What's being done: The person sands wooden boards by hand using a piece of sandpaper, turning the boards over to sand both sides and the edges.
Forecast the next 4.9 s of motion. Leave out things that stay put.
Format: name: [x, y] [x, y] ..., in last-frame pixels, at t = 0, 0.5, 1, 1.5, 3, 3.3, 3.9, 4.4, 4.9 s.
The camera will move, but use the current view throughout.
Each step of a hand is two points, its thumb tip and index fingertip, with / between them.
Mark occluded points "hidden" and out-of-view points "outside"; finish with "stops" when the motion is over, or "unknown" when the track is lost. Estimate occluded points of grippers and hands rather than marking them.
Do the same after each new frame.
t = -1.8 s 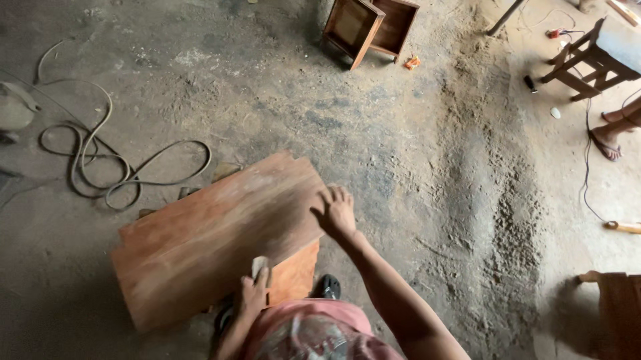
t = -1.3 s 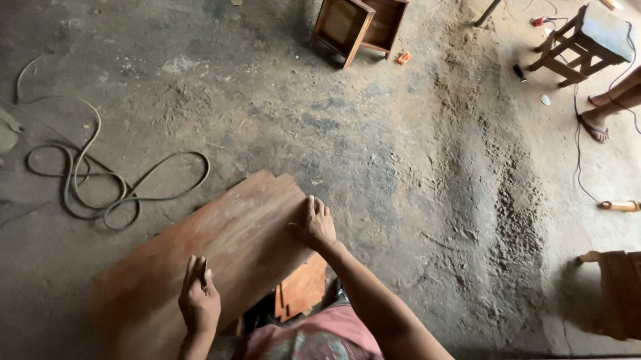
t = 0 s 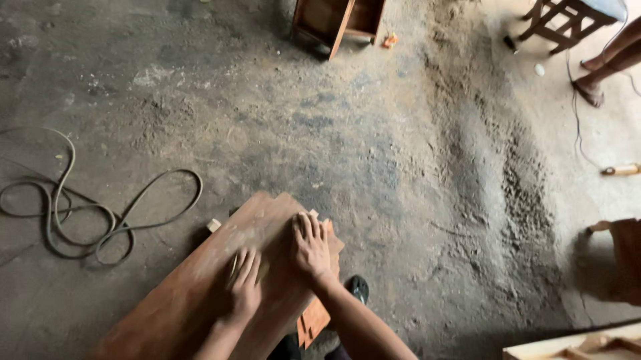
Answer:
folded piece of sandpaper: [245, 267] [248, 266] [241, 258] [219, 255] [239, 238] [230, 256] [234, 242] [229, 243] [205, 279]
left hand: [254, 272]/[256, 254] [259, 269]/[258, 252] [260, 261]/[255, 244] [232, 254]/[236, 246] [256, 235]/[252, 225] [244, 258]/[242, 245] [246, 251]/[245, 233] [240, 256]/[244, 239] [222, 276]/[224, 260]

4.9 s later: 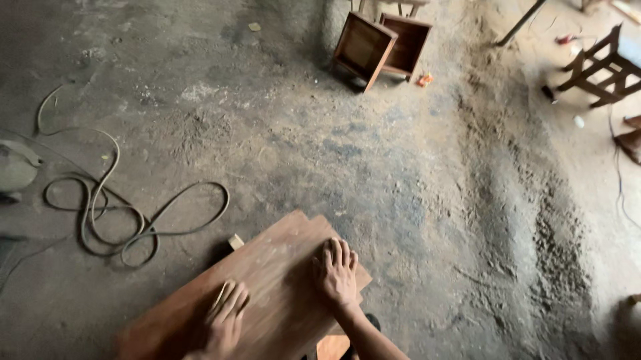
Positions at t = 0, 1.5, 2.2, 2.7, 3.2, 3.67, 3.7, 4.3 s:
large reddish wooden board with notched corners: [245, 305] [247, 313] [268, 248] [280, 241] [279, 234] [309, 236] [311, 237] [309, 255]
folded piece of sandpaper: [230, 297] [185, 313] [266, 271] [282, 290] [285, 278] [266, 276] [261, 273] [223, 238]
left hand: [246, 296]/[250, 280] [200, 323]/[198, 307] [276, 283]/[272, 266] [298, 302]/[294, 282] [298, 295]/[299, 276] [275, 290]/[278, 270] [270, 286]/[273, 267] [232, 248]/[231, 230]
right hand: [319, 257]/[327, 239] [327, 257]/[332, 243] [313, 292]/[317, 250] [326, 294]/[319, 255] [325, 287]/[318, 253] [316, 298]/[324, 254] [316, 300]/[326, 255] [316, 317]/[325, 271]

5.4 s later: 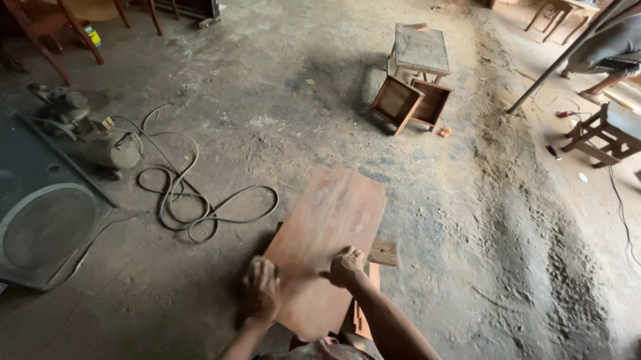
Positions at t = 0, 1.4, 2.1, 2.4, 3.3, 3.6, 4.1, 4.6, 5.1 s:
folded piece of sandpaper: [262, 270] [290, 239] [251, 280] [261, 276] [271, 259] [271, 257] [277, 238] [269, 259] [273, 240]
left hand: [279, 281]/[273, 265] [296, 256]/[293, 242] [265, 289]/[264, 275] [272, 288]/[273, 273] [282, 272]/[281, 258] [287, 262]/[283, 250] [289, 250]/[290, 241] [279, 260]/[280, 250] [284, 250]/[285, 240]
right hand: [319, 276]/[343, 263] [317, 247]/[335, 230] [315, 262]/[333, 242] [316, 266]/[333, 246] [318, 269]/[335, 247] stops

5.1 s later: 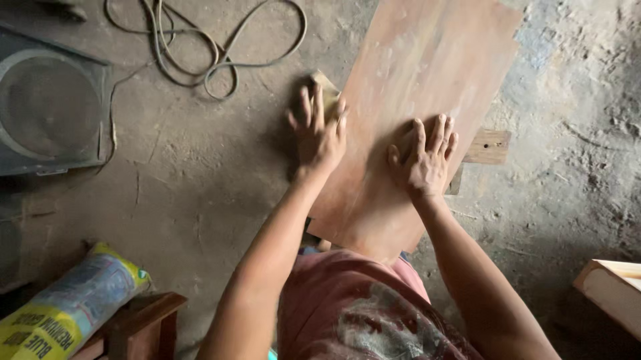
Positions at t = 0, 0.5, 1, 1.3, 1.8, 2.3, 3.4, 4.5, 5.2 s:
large reddish wooden board with notched corners: [413, 118] [414, 109] [412, 116] [414, 106] [414, 108] [415, 116] [398, 127] [389, 121] [406, 101]
folded piece of sandpaper: [327, 98] [331, 89] [330, 123] [332, 99] [318, 168] [356, 131] [316, 231] hidden [392, 219]
left hand: [345, 116]/[345, 97] [346, 109]/[346, 92] [342, 130]/[346, 114] [345, 124]/[348, 107] [337, 188]/[341, 167] [378, 152]/[382, 132] [317, 231]/[318, 222] unknown
right hand: [394, 147]/[422, 117] [393, 145]/[422, 114] [393, 144]/[422, 112] [394, 144]/[423, 111] [395, 142]/[424, 108] [402, 142]/[430, 111] [353, 216]/[363, 181] [393, 209]/[391, 202] [400, 223]/[407, 210]

